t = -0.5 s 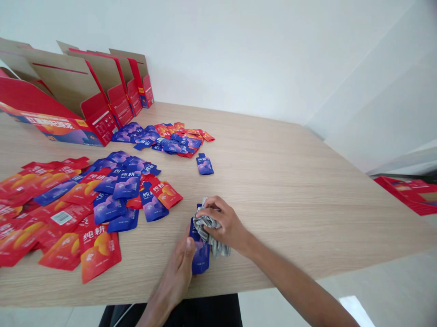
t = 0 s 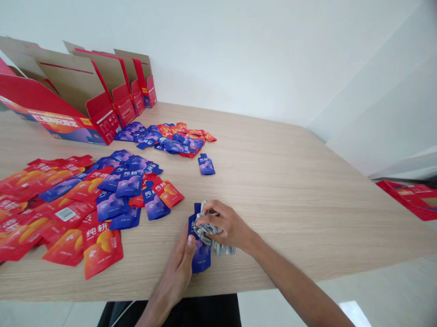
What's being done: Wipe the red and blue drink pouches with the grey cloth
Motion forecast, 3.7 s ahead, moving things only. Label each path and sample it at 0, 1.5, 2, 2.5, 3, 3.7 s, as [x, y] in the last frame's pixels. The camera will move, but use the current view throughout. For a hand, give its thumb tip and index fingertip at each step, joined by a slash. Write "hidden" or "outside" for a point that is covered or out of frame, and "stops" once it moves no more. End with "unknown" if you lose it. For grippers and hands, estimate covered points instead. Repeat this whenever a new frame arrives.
grey striped cloth: [213, 233] [203, 252] [211, 231] [204, 254] [209, 236] [200, 254]
blue drink pouch: [199, 240] [187, 237] [187, 240] [188, 244] [194, 248] [186, 243]
left hand: [192, 234]/[197, 224] [184, 230]/[194, 235] unknown
right hand: [201, 230]/[197, 226] [192, 257]/[187, 254] [200, 223]/[196, 217] [195, 262]/[189, 260] [198, 234]/[191, 229] [197, 263]/[191, 269]

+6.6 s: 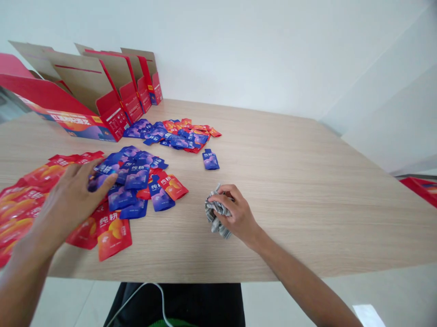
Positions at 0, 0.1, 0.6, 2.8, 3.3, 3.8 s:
grey striped cloth: [218, 214] [216, 217] [216, 217] [206, 235] [214, 224] [208, 237]
blue drink pouch: [104, 174] [96, 169] hidden hidden hidden hidden
blue drink pouch: hidden hidden [113, 168] hidden [203, 235] [195, 218]
left hand: [115, 173]/[108, 162] [105, 166]/[100, 160] [121, 170]/[118, 162] unknown
right hand: [215, 205]/[208, 201] [213, 207]/[206, 203] [211, 210]/[205, 206] [199, 237]/[193, 237] [205, 213]/[202, 210] [197, 236]/[193, 232]

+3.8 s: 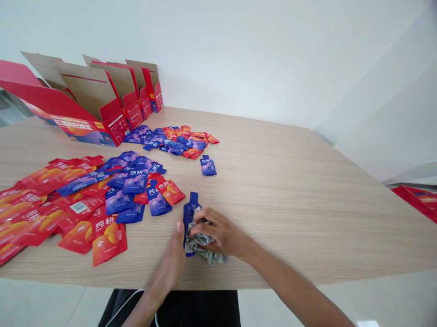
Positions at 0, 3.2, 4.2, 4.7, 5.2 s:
grey striped cloth: [204, 242] [198, 236] [199, 235] [208, 228] [199, 237]
blue drink pouch: [191, 223] [181, 227] [181, 230] [192, 241] [189, 230]
left hand: [180, 222]/[192, 217] [172, 224]/[183, 220] [175, 231]/[180, 223] [181, 240]/[193, 239] [179, 229]/[185, 221]
right hand: [193, 241]/[189, 236] [194, 243]/[188, 248] [190, 244]/[190, 247] [202, 226]/[197, 224] [193, 245]/[190, 249]

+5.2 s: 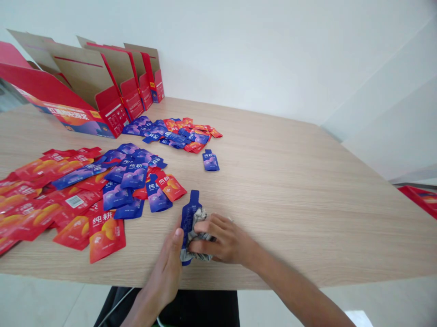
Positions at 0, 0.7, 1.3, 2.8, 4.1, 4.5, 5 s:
grey striped cloth: [201, 236] [216, 222] [217, 223] [205, 232] [203, 235] [213, 227] [207, 229]
blue drink pouch: [190, 228] [198, 244] [187, 224] [195, 229] [189, 226] [199, 241] [191, 233]
left hand: [179, 227]/[186, 218] [200, 243]/[205, 230] [181, 217]/[193, 211] [187, 222]/[199, 216] [180, 222]/[191, 213] [190, 244]/[193, 227] [182, 231]/[184, 217]
right hand: [194, 246]/[190, 248] [212, 216]/[207, 214] [212, 217]/[207, 212] [198, 236]/[194, 233] [198, 243]/[192, 239] [205, 220]/[199, 218] [201, 231]/[195, 228]

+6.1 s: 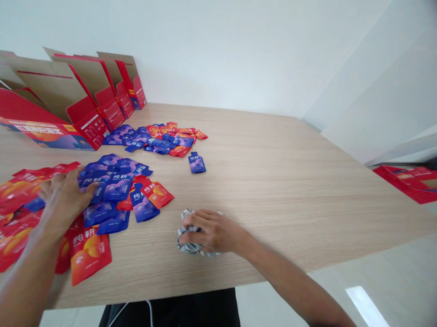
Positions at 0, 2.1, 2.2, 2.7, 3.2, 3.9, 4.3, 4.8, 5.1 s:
grey striped cloth: [193, 234] [191, 240] [191, 243] [201, 226] [192, 238] [202, 224] [193, 241] [203, 224] [202, 226]
blue drink pouch: [94, 184] [87, 193] stops
blue drink pouch: [197, 163] [190, 215] [188, 217] [184, 237] [177, 234] [184, 239] [177, 234] [185, 239] [183, 240]
left hand: [103, 178]/[85, 166] [185, 230]/[179, 223] [184, 233]/[178, 226] [178, 232]/[187, 221] [170, 233]/[179, 223] [176, 235]/[186, 222] [170, 232]/[177, 223] [177, 233]/[188, 223] [176, 235]/[188, 225]
right hand: [190, 239]/[181, 241] [181, 243]/[178, 240] [180, 244]/[176, 241] [192, 216]/[185, 213] [183, 247]/[176, 243] [194, 215]/[187, 213] [189, 250]/[179, 250] [195, 214]/[187, 213] [192, 218]/[186, 217]

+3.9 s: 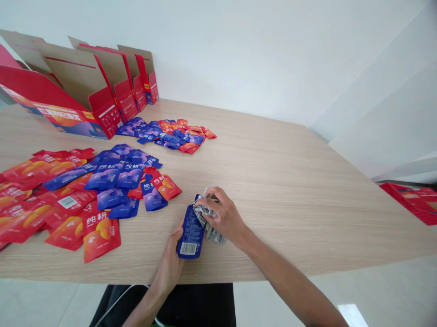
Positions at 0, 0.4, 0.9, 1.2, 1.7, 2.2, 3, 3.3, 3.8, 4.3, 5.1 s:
grey striped cloth: [209, 218] [198, 234] [209, 218] [208, 220] [196, 235] [211, 214] [198, 227] [209, 217] [199, 232] [210, 219] [203, 227]
blue drink pouch: [192, 230] [184, 224] [192, 230] [191, 230] [189, 227] [193, 230] [185, 224] [185, 225] [178, 223] [181, 223] [177, 222]
left hand: [184, 226]/[192, 215] [178, 222]/[184, 215] [185, 224]/[194, 216] [185, 225]/[195, 218] [183, 230]/[180, 229] [187, 228]/[194, 217] [175, 223]/[180, 214] [173, 224]/[181, 213] [167, 224]/[171, 222] [169, 224]/[175, 216] [166, 224]/[174, 221]
right hand: [201, 209]/[195, 206] [194, 242]/[185, 240] [202, 209]/[195, 206] [199, 212]/[194, 210] [190, 240]/[182, 242] [203, 206]/[198, 204] [191, 229]/[185, 231] [200, 214]/[194, 211] [195, 241]/[187, 243] [200, 217]/[193, 216] [198, 232]/[188, 232]

